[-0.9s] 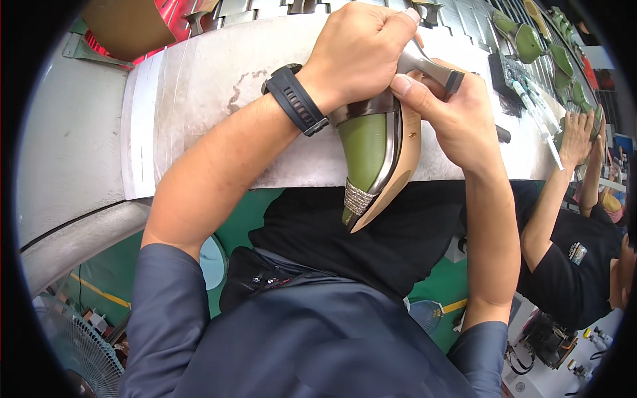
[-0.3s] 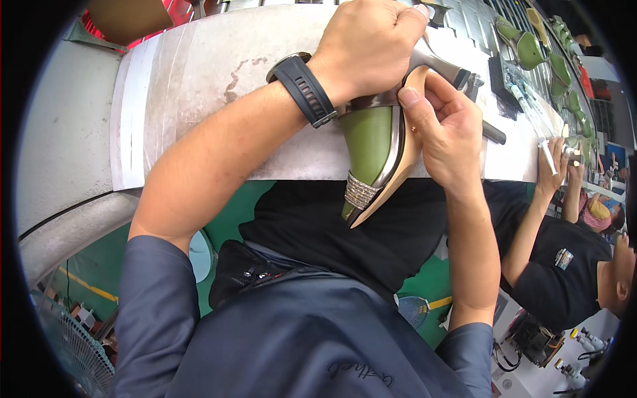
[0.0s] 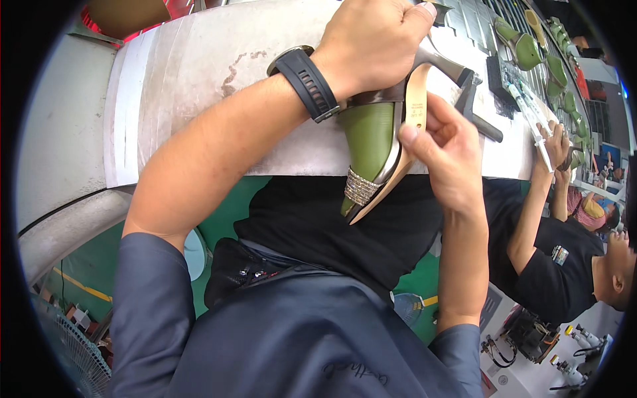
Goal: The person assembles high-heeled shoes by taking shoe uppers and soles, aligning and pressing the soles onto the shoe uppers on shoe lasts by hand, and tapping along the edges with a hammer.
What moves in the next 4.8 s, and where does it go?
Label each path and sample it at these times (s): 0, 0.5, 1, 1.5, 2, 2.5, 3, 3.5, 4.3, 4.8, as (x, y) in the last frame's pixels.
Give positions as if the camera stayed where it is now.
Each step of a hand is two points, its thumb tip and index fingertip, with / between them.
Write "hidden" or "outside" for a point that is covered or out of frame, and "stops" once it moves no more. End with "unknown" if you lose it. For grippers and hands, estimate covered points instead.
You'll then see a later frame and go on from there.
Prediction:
high-heeled shoe on green last: (381, 121) (383, 94) (373, 133) (366, 125) (369, 111) (400, 107) (405, 110) (405, 115) (386, 111) (393, 104)
dark metal cobbler's hammer: (469, 109) (469, 109) (469, 109) (469, 109) (469, 109) (465, 139) (520, 124) (509, 142) (442, 193) (444, 196)
left hand: (417, 35)/(414, 30) (354, 96)/(332, 37) (357, 172)/(358, 106) (362, 178)/(357, 120) (375, 196)/(367, 111) (408, 140)/(438, 60) (392, 136)/(440, 62) (389, 140)/(438, 63) (387, 109)/(389, 68) (391, 110)/(390, 63)
right hand: (401, 117)/(404, 77) (389, 98)/(411, 61) (378, 146)/(389, 96) (385, 143)/(387, 101) (390, 126)/(410, 58) (470, 139)/(468, 112) (485, 98)/(477, 87) (471, 130)/(476, 107) (403, 178)/(425, 147) (398, 181)/(412, 149)

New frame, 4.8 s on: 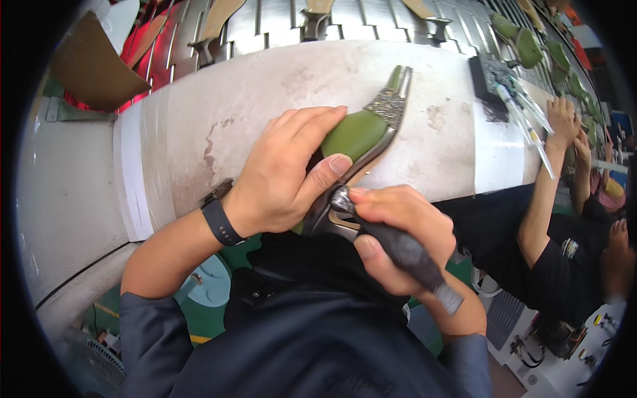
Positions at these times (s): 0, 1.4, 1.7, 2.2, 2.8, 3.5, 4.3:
high-heeled shoe on green last: (350, 151) (382, 183) (295, 260) (299, 186) (297, 183) (305, 180) (319, 186)
dark metal cobbler's hammer: (400, 247) (561, 354) (467, 394) (397, 262) (390, 293) (414, 230) (385, 169)
left hand: (347, 160)/(344, 104) (438, 200)/(512, 121) (400, 295)/(371, 314) (334, 235)/(317, 223) (330, 235)/(322, 227) (333, 238)/(329, 234) (346, 259)/(340, 258)
right hand: (359, 232)/(366, 202) (518, 336)/(549, 278) (404, 376)/(416, 347) (390, 250)/(377, 228) (351, 309)/(359, 258) (394, 231)/(382, 207) (354, 179)/(357, 152)

